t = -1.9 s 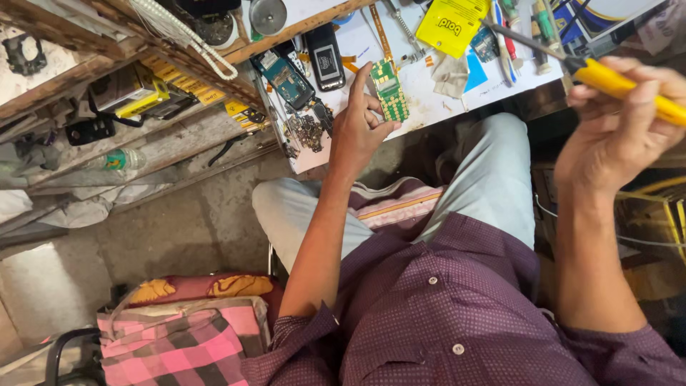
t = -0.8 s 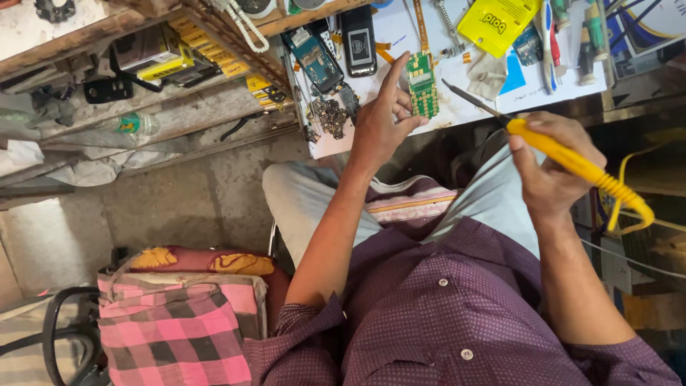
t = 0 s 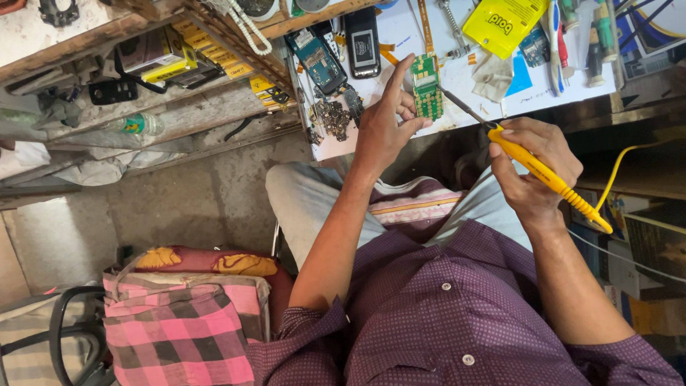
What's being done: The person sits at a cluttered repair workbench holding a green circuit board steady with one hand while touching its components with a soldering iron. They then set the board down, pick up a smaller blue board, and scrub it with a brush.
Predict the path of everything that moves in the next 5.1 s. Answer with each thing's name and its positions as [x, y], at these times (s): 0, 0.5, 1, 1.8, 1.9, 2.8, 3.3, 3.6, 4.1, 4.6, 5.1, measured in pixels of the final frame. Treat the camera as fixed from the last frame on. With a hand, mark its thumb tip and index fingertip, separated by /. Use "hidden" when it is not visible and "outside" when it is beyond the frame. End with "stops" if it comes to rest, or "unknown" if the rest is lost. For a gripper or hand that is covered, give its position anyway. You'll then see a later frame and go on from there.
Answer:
green circuit board: [427, 87] [428, 86] [432, 84] [437, 80] [437, 79] [438, 76] stops
yellow soldering iron: [523, 157] [524, 153] [527, 152] [533, 151] [535, 150] [534, 147] [535, 148] [536, 147] stops
left hand: [429, 124]/[409, 57] [431, 124]/[410, 56] [435, 123]/[415, 55] [439, 119]/[420, 49] [439, 119]/[420, 48] [441, 115]/[422, 46] stops
right hand: [492, 141]/[507, 134] [494, 140]/[508, 131] [496, 138]/[509, 130] [502, 133]/[515, 124] [502, 133]/[515, 124] [503, 129]/[517, 120] stops

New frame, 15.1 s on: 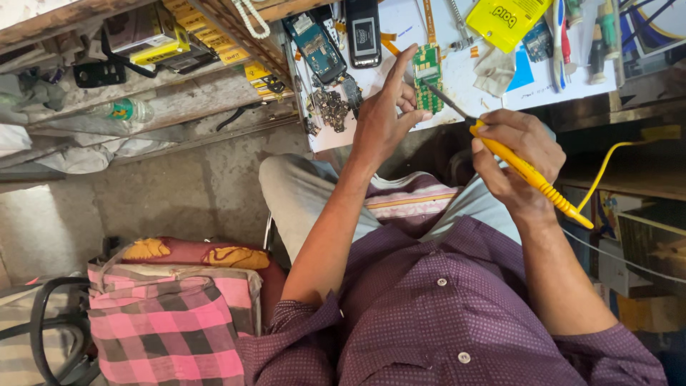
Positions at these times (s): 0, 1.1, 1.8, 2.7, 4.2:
yellow soldering iron: [507, 154] [505, 153] [524, 158] [521, 156] [518, 156]
right hand: [476, 136]/[485, 129] [476, 138]/[486, 130] [493, 137]/[508, 130] [491, 136]/[504, 128] [488, 136]/[501, 128]

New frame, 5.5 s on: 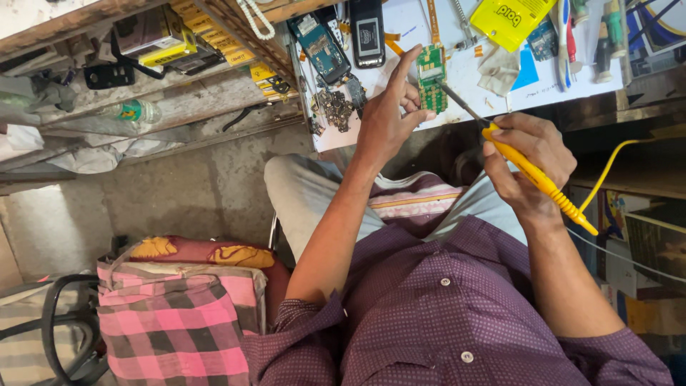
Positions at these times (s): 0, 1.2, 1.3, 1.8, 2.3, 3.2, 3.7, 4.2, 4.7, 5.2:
yellow soldering iron: [518, 159] [516, 155] [515, 156] [514, 155] [513, 155] [510, 158] [509, 158] [510, 157] [525, 157] [613, 152]
right hand: [488, 138]/[499, 132] [485, 137]/[495, 131] [485, 137]/[495, 131] [485, 138]/[495, 130] [485, 139]/[493, 132] [481, 139]/[490, 133] [481, 138]/[491, 131] [480, 137]/[489, 131] [495, 134]/[506, 130] [587, 137]/[605, 137]

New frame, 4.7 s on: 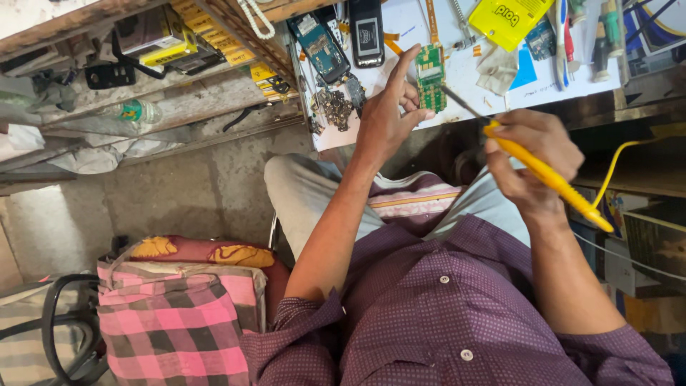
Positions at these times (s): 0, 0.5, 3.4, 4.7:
yellow soldering iron: [523, 155] [610, 150] hidden hidden
crumpled off-white rag: [497, 71] [497, 71] [497, 71] outside
left hand: [431, 118]/[414, 47] [431, 122]/[418, 51] [430, 127]/[404, 59] [430, 127]/[406, 58]
right hand: [493, 133]/[504, 128] [585, 135]/[603, 135] unknown

